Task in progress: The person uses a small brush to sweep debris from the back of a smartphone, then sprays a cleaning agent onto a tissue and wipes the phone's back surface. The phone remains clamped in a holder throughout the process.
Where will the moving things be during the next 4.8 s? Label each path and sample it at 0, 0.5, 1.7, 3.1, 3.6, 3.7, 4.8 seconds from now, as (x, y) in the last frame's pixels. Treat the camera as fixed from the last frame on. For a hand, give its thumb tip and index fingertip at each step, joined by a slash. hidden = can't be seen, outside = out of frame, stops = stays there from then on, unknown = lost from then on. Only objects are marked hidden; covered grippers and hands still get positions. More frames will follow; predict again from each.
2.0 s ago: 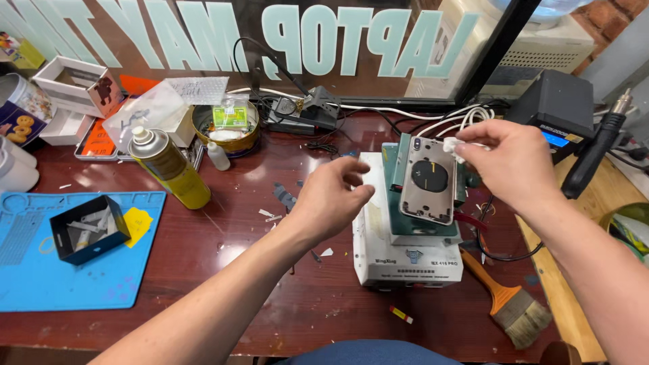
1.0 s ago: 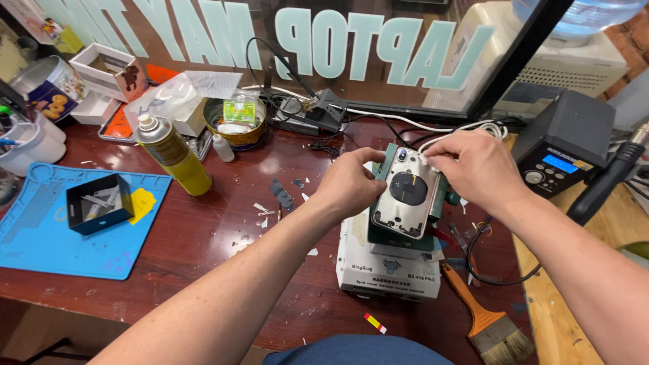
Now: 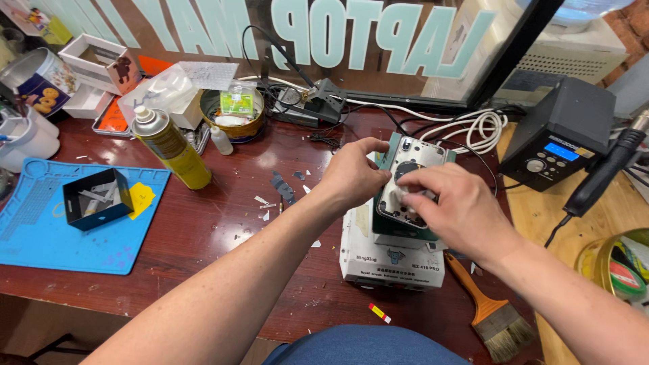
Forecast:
white tissue: (399, 196) (386, 194) (441, 197) (437, 198) (460, 167) (448, 164) (399, 199)
left hand: (386, 175)/(385, 147) (384, 176)/(384, 149) (399, 219)/(408, 215) (397, 214)/(392, 172) (390, 212)/(395, 203) (398, 222)/(406, 214) (369, 217)/(369, 200)
right hand: (411, 189)/(410, 179) (391, 199)/(390, 194) (446, 193)/(445, 186) (441, 191)/(440, 184) (453, 166)/(452, 159) (459, 167)/(459, 160) (405, 204)/(401, 199)

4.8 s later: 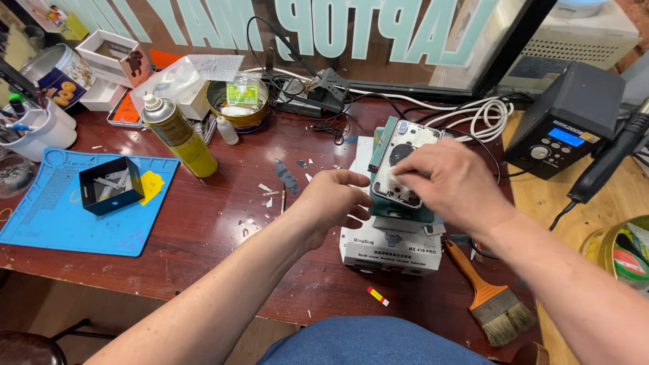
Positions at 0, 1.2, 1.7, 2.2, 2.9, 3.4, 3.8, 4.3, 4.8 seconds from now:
white tissue: (394, 178) (424, 157) (416, 140) (395, 160) (409, 164) (398, 133) (393, 124) (398, 122) (406, 116)
left hand: (366, 198)/(368, 183) (373, 179)/(369, 154) (380, 167)/(360, 132) (391, 178)/(373, 134) (391, 180)/(377, 130) (392, 179)/(377, 127) (390, 180)/(375, 130) (388, 180)/(375, 126) (388, 181)/(372, 124)
right hand: (400, 184)/(397, 179) (430, 157)/(431, 154) (417, 151)/(416, 146) (406, 153)/(404, 146) (423, 161)/(421, 155) (402, 133)/(401, 130) (399, 130)/(397, 124) (402, 126)/(396, 124) (416, 115)/(412, 112)

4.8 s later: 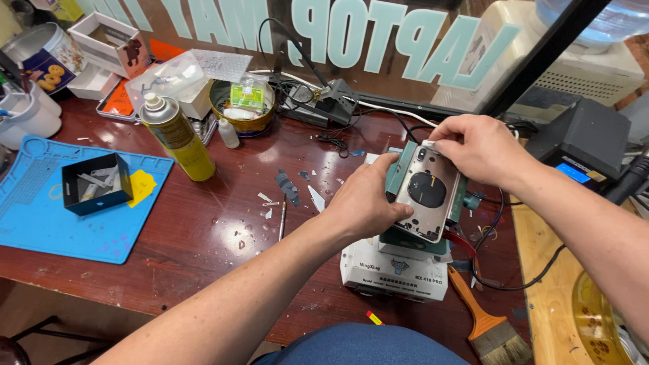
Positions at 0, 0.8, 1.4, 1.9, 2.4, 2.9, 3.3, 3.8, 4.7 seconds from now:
white tissue: (429, 144) (422, 162) (419, 161) (436, 150) (456, 158) (479, 154) (487, 163) (457, 184) (455, 186)
right hand: (441, 145)/(435, 140) (434, 162)/(428, 161) (433, 168)/(427, 161) (442, 150)/(437, 142) (464, 156)/(459, 150) (486, 157)/(483, 151) (490, 166)/(489, 160) (462, 182)/(462, 178) (455, 192)/(455, 190)

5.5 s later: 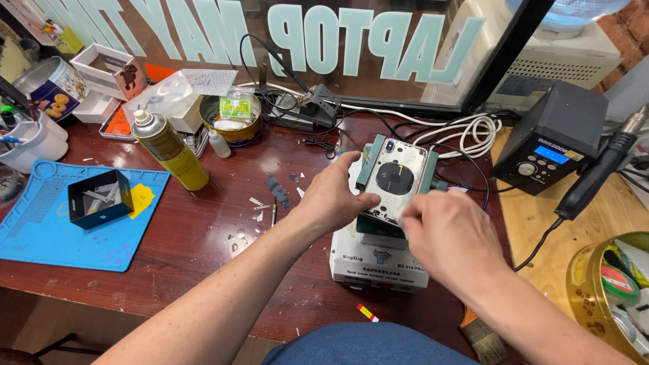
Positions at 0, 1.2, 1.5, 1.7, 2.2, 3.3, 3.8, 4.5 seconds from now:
white tissue: (403, 219) (501, 214) (501, 222) (507, 227) (464, 167) (384, 151) (384, 161) (386, 206)
left hand: (377, 203)/(354, 152) (402, 128)/(389, 126) (438, 149)/(435, 142) (433, 121)/(424, 125) (378, 109)/(376, 120) (373, 170)/(374, 155) stops
right hand: (408, 216)/(410, 216) (508, 204)/(506, 199) (508, 215)/(508, 206) (513, 221)/(511, 216) (473, 163)/(475, 155) (387, 150)/(388, 149) (393, 166)/(393, 166) (395, 218)/(391, 212)

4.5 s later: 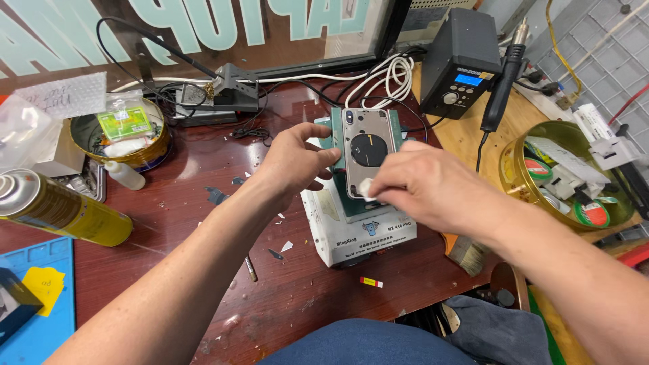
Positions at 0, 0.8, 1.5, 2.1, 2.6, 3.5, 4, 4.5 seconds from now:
white tissue: (367, 189) (350, 176) (345, 116) (346, 113) (387, 102) (366, 112) hidden hidden
left hand: (339, 153)/(331, 136) (345, 207)/(349, 186) (362, 202)/(347, 153) (360, 204)/(345, 157) (361, 204)/(345, 157) (362, 197)/(342, 134) (345, 189)/(338, 137) (345, 193)/(339, 140)
right hand: (382, 197)/(375, 193) (364, 185)/(361, 178) (355, 113)/(353, 108) (354, 112)/(352, 110) (386, 100)/(387, 96) (359, 101)/(359, 99) (348, 111)/(358, 105) (348, 112)/(354, 104)

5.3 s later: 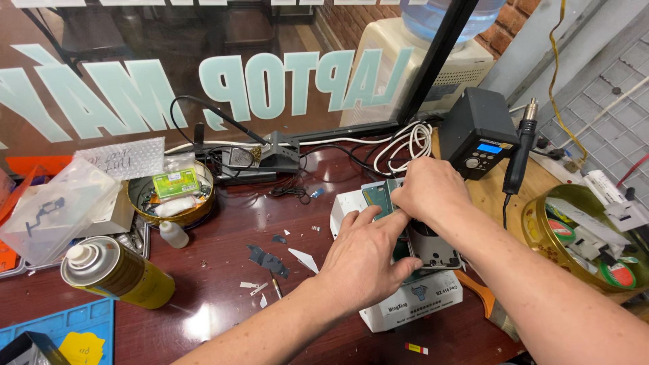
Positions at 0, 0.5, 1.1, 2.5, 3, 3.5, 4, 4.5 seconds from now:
white tissue: hidden hidden (446, 190) (401, 185) (410, 195) (414, 208) (434, 195) (453, 250)
left hand: (414, 268)/(404, 224) (415, 265)/(403, 216) (421, 247)/(398, 212) (428, 231)/(410, 211) (409, 239)/(400, 216) (410, 247)/(397, 234) (411, 245)/(403, 225) (411, 239)/(408, 214)
right hand: (405, 191)/(411, 188) (400, 186)/(409, 180) (461, 183)/(450, 168) (406, 182)/(404, 178) (407, 187)/(403, 183) (421, 191)/(417, 190) (426, 190)/(422, 186) (467, 268)/(455, 254)

